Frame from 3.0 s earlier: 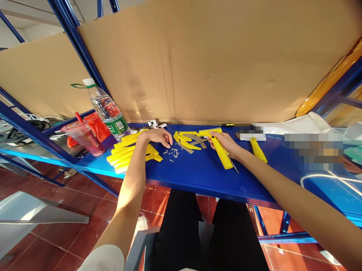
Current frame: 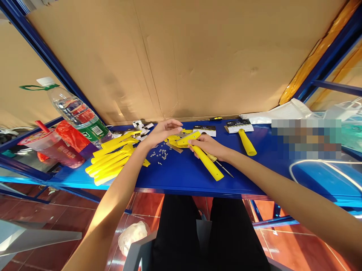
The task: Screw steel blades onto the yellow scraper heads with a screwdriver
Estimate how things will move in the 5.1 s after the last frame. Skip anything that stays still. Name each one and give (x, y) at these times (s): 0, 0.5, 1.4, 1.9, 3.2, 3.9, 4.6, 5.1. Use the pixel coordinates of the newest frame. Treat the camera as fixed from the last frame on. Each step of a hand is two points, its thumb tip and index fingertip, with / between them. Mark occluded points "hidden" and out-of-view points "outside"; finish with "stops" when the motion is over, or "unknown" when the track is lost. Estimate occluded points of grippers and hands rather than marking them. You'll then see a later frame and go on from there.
yellow T-shaped scraper: (202, 156) (203, 151) (203, 153) (203, 155) (207, 140) (211, 127) (170, 104) (154, 109)
yellow and black screwdriver: (215, 160) (214, 156) (215, 157) (215, 158) (215, 148) (221, 142) (223, 139) (202, 131)
left hand: (184, 131)/(182, 128) (162, 147)/(162, 145) (188, 141)/(185, 139) (186, 142)/(187, 134) (209, 133)/(208, 123) (210, 138)/(221, 116) (173, 115)/(174, 88) (153, 122)/(158, 94)
right hand: (185, 142)/(190, 148) (188, 136)/(194, 143) (188, 139)/(192, 144) (188, 140)/(192, 147) (202, 120)/(204, 129) (211, 115)/(207, 120) (212, 112)/(218, 122) (204, 122)/(210, 125)

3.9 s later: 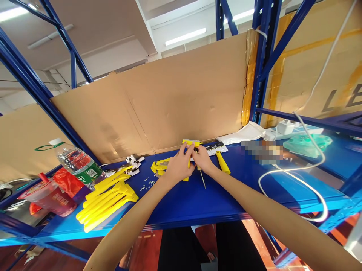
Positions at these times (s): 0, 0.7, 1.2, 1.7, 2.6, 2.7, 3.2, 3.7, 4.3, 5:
yellow T-shaped scraper: (189, 155) (152, 143) (140, 148) (141, 152) (148, 154) (148, 154) (148, 153) (151, 155) (165, 160) (165, 161)
yellow and black screwdriver: (200, 167) (200, 164) (183, 159) (169, 160) (170, 165) (170, 164) (170, 164) (177, 151) (190, 139) (189, 141)
left hand: (191, 164)/(195, 144) (154, 151)/(154, 130) (139, 159)/(143, 136) (143, 154)/(136, 138) (150, 156)/(144, 140) (150, 156)/(144, 140) (151, 156)/(145, 140) (155, 157)/(149, 141) (167, 162)/(164, 147) (167, 162)/(165, 148)
right hand: (186, 146)/(186, 149) (186, 144)/(194, 149) (183, 151)/(189, 153) (167, 152)/(179, 151) (167, 156)/(176, 154) (167, 156)/(176, 154) (167, 156)/(176, 154) (177, 143)/(185, 143) (192, 130)/(199, 132) (190, 130)/(197, 132)

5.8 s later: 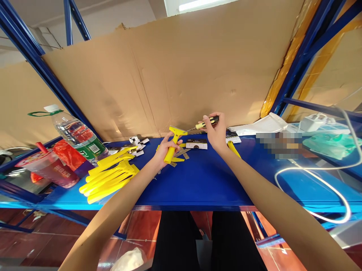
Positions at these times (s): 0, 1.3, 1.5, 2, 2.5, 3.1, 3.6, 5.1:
yellow and black screwdriver: (201, 125) (195, 127) (196, 126) (194, 128) stops
right hand: (204, 116)/(210, 116) (197, 123)/(205, 120) (204, 120)/(207, 117) (197, 123)/(203, 120) (197, 124)/(203, 119) (194, 128)/(201, 122) stops

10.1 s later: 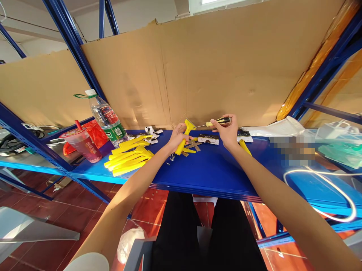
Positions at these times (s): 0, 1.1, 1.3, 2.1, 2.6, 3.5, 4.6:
yellow T-shaped scraper: (185, 136) (182, 134) (181, 133) (172, 130) (173, 130) (182, 137) (184, 138)
yellow and black screwdriver: (211, 123) (207, 125) (207, 124) (192, 141) (194, 139) (208, 123) (205, 125)
left hand: (189, 140)/(188, 127) (186, 138)/(184, 125) (185, 137)/(183, 123) (178, 128)/(170, 119) (179, 128)/(172, 120) (185, 137)/(186, 129) (188, 139)/(188, 130)
right hand: (212, 120)/(222, 117) (212, 120)/(217, 128) (212, 119)/(216, 126) (192, 134)/(198, 138) (195, 131)/(200, 136) (214, 115)/(216, 123) (210, 118)/(212, 124)

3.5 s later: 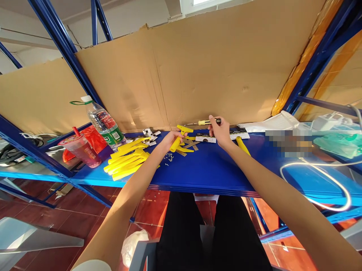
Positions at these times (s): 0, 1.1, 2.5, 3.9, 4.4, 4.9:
yellow and black screwdriver: (204, 122) (201, 124) (197, 125) hidden (207, 122) (215, 125)
right hand: (209, 114)/(212, 122) (206, 117)/(208, 123) (200, 123)/(203, 123) unknown

